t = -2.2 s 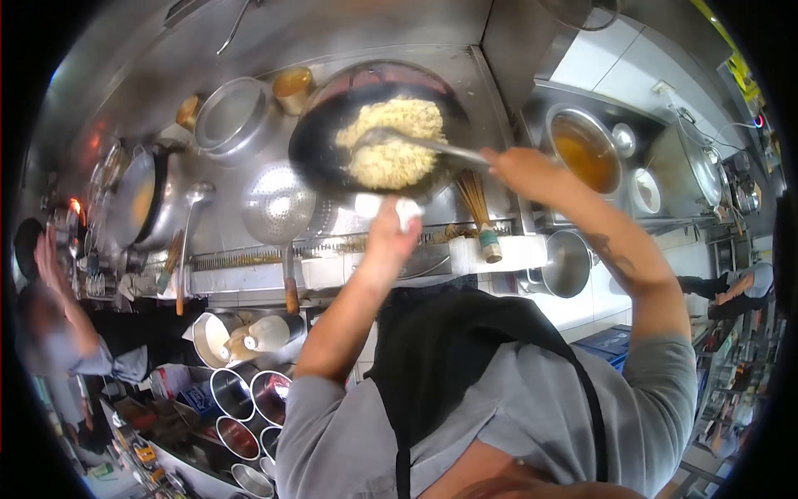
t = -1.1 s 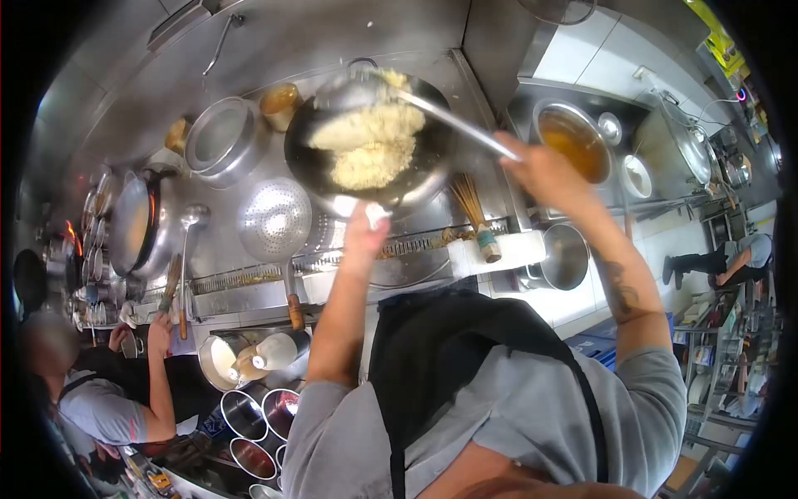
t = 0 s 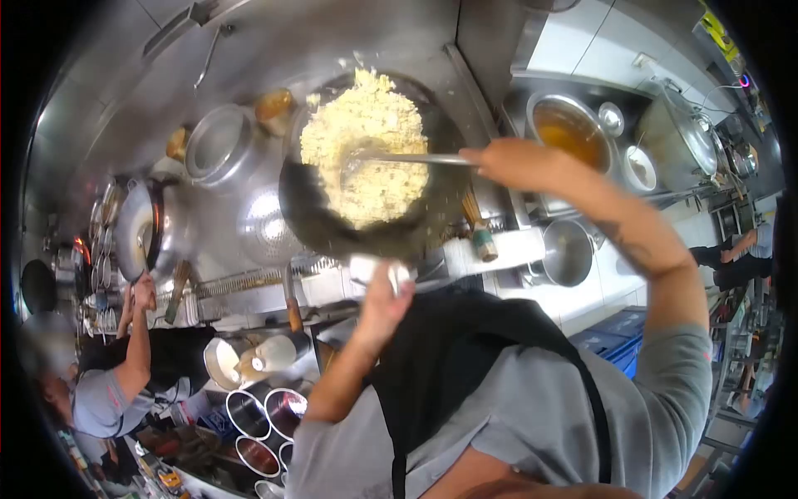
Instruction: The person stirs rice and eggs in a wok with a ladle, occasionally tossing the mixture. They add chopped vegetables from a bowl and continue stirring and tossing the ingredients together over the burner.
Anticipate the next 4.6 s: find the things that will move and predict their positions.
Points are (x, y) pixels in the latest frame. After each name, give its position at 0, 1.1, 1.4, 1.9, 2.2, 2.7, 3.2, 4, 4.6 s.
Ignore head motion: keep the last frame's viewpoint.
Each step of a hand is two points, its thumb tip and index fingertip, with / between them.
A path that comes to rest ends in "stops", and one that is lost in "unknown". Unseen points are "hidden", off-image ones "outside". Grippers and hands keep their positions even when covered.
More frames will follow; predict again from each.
black wok: (372, 168) (362, 147) (363, 148) (353, 127) (350, 126) (351, 132) stops
metal ladle with wooden handle: (418, 158) (403, 176) (392, 155) (387, 133) (372, 99) (333, 79) (341, 113) (324, 86) (304, 88)
white cloth: (379, 272) (362, 227) (378, 248) (352, 199) (353, 199) (331, 298) (326, 311) (379, 406) (362, 247)
egg fried rice: (365, 150) (359, 160) (355, 142) (350, 141) stops
left hand: (387, 259)/(398, 252) (362, 207)/(368, 207) (375, 238)/(380, 237) (359, 191)/(360, 193) (355, 186)/(359, 190) (332, 288)/(338, 290) (315, 298)/(337, 301) (368, 394)/(380, 396) (331, 228)/(362, 230)
right hand: (488, 162)/(470, 148) (485, 192)/(465, 173) (465, 187)/(451, 163) (455, 190)/(448, 170) (420, 59)/(432, 50) outside (327, 58)/(332, 64) (282, 31)/(292, 44) (264, 44)/(273, 49)

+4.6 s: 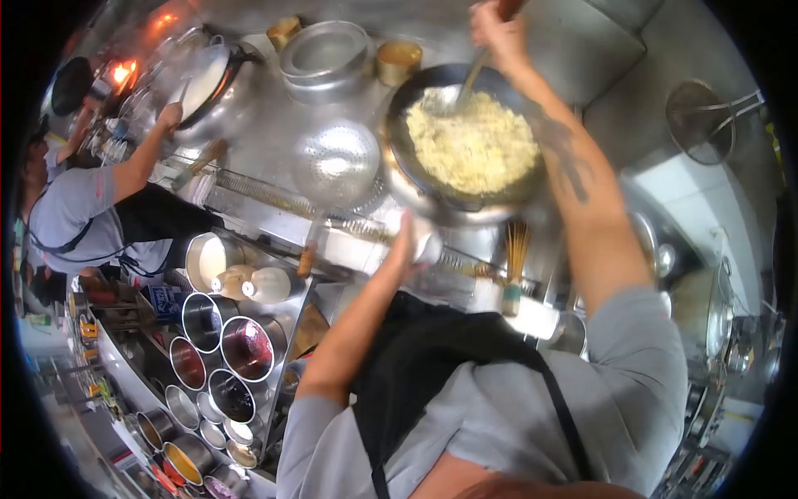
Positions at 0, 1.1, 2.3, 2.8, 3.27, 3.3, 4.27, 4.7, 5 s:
black wok: (466, 135) (470, 128) (464, 126) (470, 135) (462, 173) (464, 167) (465, 122) stops
metal ladle with wooden handle: (474, 70) (563, 126) (495, 90) (515, 112) (523, 128) (523, 130) (497, 87) (475, 78) (507, 85)
white cloth: (421, 243) (437, 194) (435, 194) (437, 201) (412, 274) (415, 266) (367, 247) (367, 248) (362, 241)
left hand: (405, 209)/(429, 227) (448, 190)/(448, 190) (447, 188)/(447, 188) (449, 197)/(451, 200) (432, 261)/(435, 261) (430, 263)/(433, 263) (371, 256)/(349, 235) (371, 265)/(343, 230) (387, 250)/(363, 209)
right hand: (468, 3)/(473, 14) (588, 68)/(591, 82) (461, 20)/(469, 34) (537, 58)/(536, 65) (542, 68)/(545, 85) (541, 72)/(545, 89) (495, 34)/(495, 47) (450, 26)/(458, 38) (509, 28)/(510, 39)

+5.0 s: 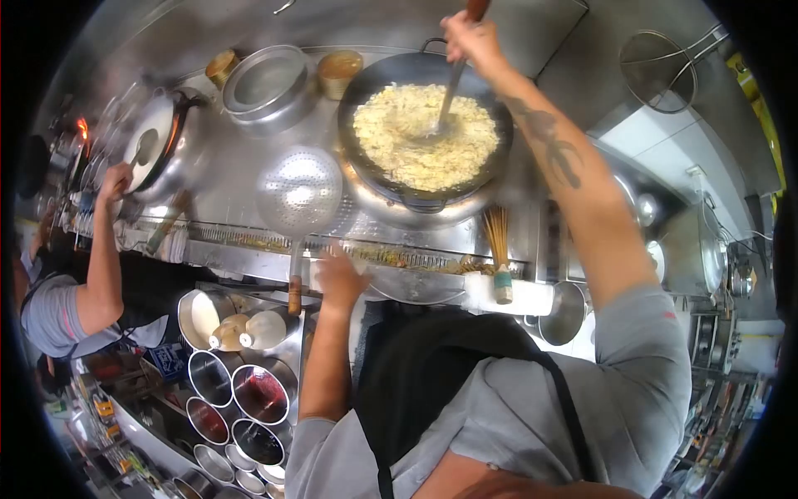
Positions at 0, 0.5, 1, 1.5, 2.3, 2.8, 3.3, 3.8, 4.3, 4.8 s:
metal ladle with wooden handle: (454, 80) (494, 87) (467, 86) (419, 75) (471, 89) (481, 110) (463, 105) (475, 133) hidden hidden
left hand: (370, 270)/(336, 235) (440, 212)/(438, 210) (441, 214)/(442, 210) (443, 214)/(444, 210) (444, 213)/(445, 210) (454, 267)/(449, 252) (391, 438)/(386, 437) (388, 428)/(388, 427) outside outside
right hand: (445, 21)/(448, 31) (497, 37)/(500, 47) (474, 23)/(476, 33) (370, 11)/(380, 20) (465, 38)/(478, 51) (483, 39)/(489, 56) (414, 22)/(428, 37) (482, 81)/(482, 88) (495, 189)/(489, 178) (473, 229)/(466, 213)

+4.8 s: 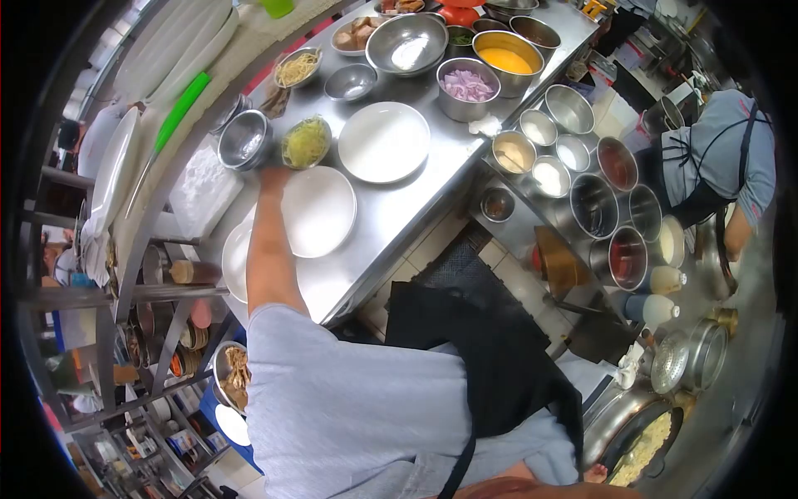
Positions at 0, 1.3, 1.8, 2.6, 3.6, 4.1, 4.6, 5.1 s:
metal ladle with wooden handle: hidden (620, 487) outside (611, 485) hidden hidden (620, 491) (613, 483)
small steel bowl: (305, 143) (659, 244) (695, 466) (686, 412) (342, 89) (352, 82) (352, 82) hidden
chopped green vegetables: (305, 142) (661, 248) (688, 459) (638, 450) stops
left hand: (286, 167)/(283, 172) (650, 253)/(649, 246) (694, 453)/(695, 448) (676, 410)/(675, 407) (336, 108)/(340, 111) (431, 131)/(433, 133) (588, 340)/(595, 335) (624, 380)/(645, 375)
right hand: (614, 468)/(616, 464) outside outside (579, 498)/(578, 498) (642, 416)/(657, 410) (618, 445)/(633, 441) outside (581, 492)/(581, 496)

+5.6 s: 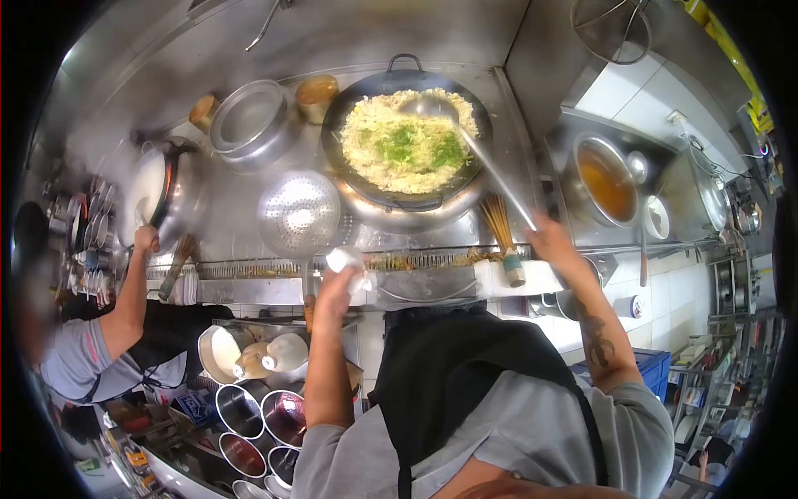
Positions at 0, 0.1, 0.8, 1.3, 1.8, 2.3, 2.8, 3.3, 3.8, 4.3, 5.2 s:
black wok: (407, 137) (407, 137) (406, 137) (405, 138) (405, 142) (410, 175) (415, 178) (406, 135) (410, 146) (430, 159) (410, 149)
metal ladle with wooden handle: (486, 165) (481, 176) (474, 160) (470, 169) (468, 175) (482, 181) (490, 190) (482, 98) (466, 154) (483, 184) (480, 184)
white cloth: (350, 267) (367, 256) (401, 207) (399, 205) (393, 202) (406, 286) (415, 284) (400, 204) (412, 214) (424, 246) (399, 227)
chopped green vegetables: (418, 147) (418, 147) (418, 147) (418, 147) (418, 147) (415, 195) hidden hidden hidden hidden hidden
egg fried rice: (408, 140) (408, 140) (406, 137) (405, 138) (405, 140) (409, 158) (413, 134) (406, 138) (417, 158) (430, 160) (410, 156)
left hand: (354, 265)/(357, 252) (365, 238)/(373, 238) (411, 193)/(411, 195) (407, 197)/(408, 197) (400, 191)/(401, 193) (424, 263)/(421, 255) (425, 263)/(432, 261) (411, 196)/(412, 197) (426, 204)/(428, 205) (457, 254)/(452, 241) (411, 227)/(417, 228)
right hand: (527, 230)/(531, 212) (520, 232)/(522, 216) (526, 208)/(524, 190) (517, 208)/(517, 185) (507, 209)/(504, 194) (536, 223)/(529, 201) (553, 232)/(548, 203) (506, 142)/(509, 133) (521, 185)/(516, 175) (537, 212)/(530, 200) (542, 228)/(535, 210)

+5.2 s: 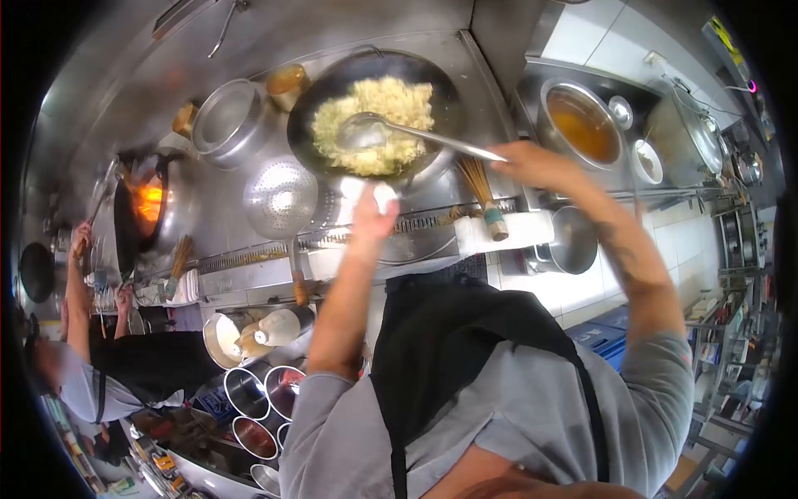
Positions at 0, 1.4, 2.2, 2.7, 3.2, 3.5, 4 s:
black wok: (373, 119) (358, 102) (361, 102) (358, 105) (353, 106) (360, 106) (362, 129)
metal ladle with wooden handle: (430, 137) (341, 48) (423, 51) (334, 56) (311, 70) (350, 59) (377, 69)
white cloth: (369, 193) (374, 174) (369, 171) (368, 171) (369, 170) (369, 169) (365, 187)
egg fried rice: (373, 125) (360, 106) (361, 104) (357, 108) (359, 109) (363, 106) (364, 132)
left hand: (376, 191)/(382, 190) (359, 161)/(378, 165) (377, 160)/(377, 162) (375, 162)/(377, 163) (377, 164)/(379, 164) (377, 161)/(378, 162) (367, 175)/(372, 173)
right hand: (501, 171)/(494, 155) outside outside (283, 7)/(292, 16) (265, 30)/(277, 36) (315, 26)/(327, 34) outside

